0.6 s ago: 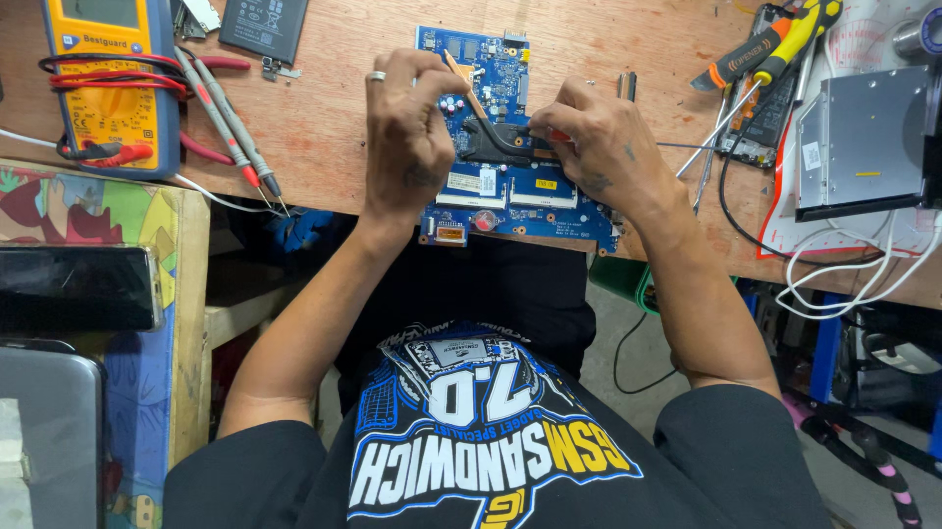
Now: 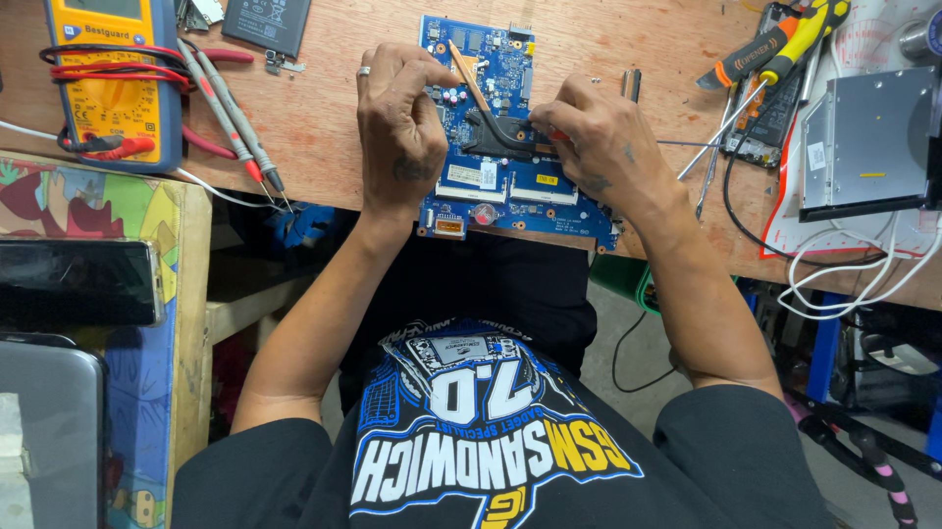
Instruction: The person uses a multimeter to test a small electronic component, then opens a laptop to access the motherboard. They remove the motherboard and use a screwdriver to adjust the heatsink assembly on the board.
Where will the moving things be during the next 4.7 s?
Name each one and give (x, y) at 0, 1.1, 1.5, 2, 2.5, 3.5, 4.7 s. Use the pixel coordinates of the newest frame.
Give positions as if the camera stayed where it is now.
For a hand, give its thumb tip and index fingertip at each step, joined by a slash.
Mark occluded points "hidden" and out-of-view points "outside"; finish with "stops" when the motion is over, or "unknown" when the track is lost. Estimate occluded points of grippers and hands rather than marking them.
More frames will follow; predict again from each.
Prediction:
red-handled screwdriver: (648, 141) (670, 18) (699, 19) (650, 52) (620, 57) (590, 59) (570, 66)
copper and black heatsink assembly: (512, 141) (535, 147) (513, 140) (509, 142) (508, 142) (508, 143) (533, 150)
left hand: (415, 90)/(448, 86) (569, 109)/(574, 101) (522, 154)/(502, 109) (522, 164)/(508, 125) (524, 166)/(509, 127) (523, 165)/(507, 124) (564, 96)/(547, 96)
right hand: (548, 130)/(539, 117) (592, 73)/(596, 59) (612, 47)/(639, 20) (560, 93)/(570, 70) (544, 98)/(556, 84) (540, 103)/(531, 87) (582, 94)/(624, 23)

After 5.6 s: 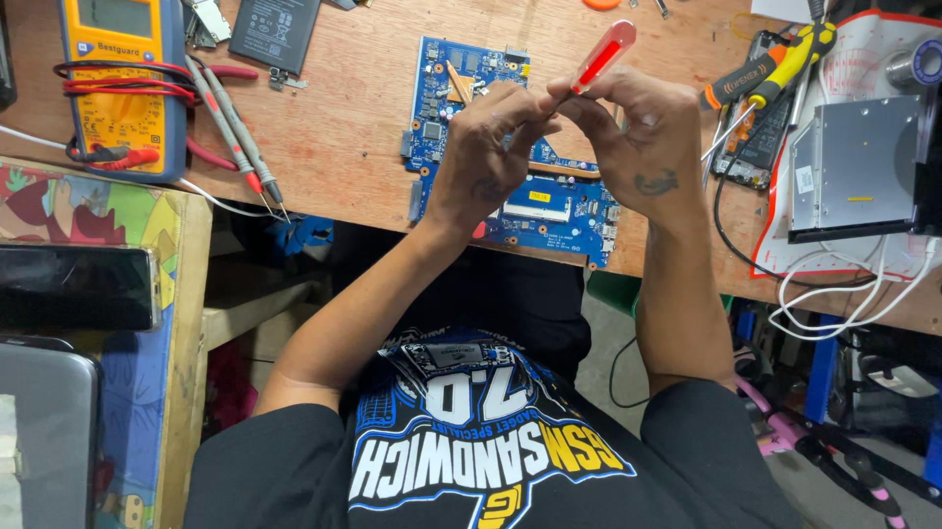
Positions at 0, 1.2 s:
left hand: (557, 121)/(559, 102) (547, 124)/(549, 119)
right hand: (562, 97)/(564, 86) (534, 113)/(570, 83)

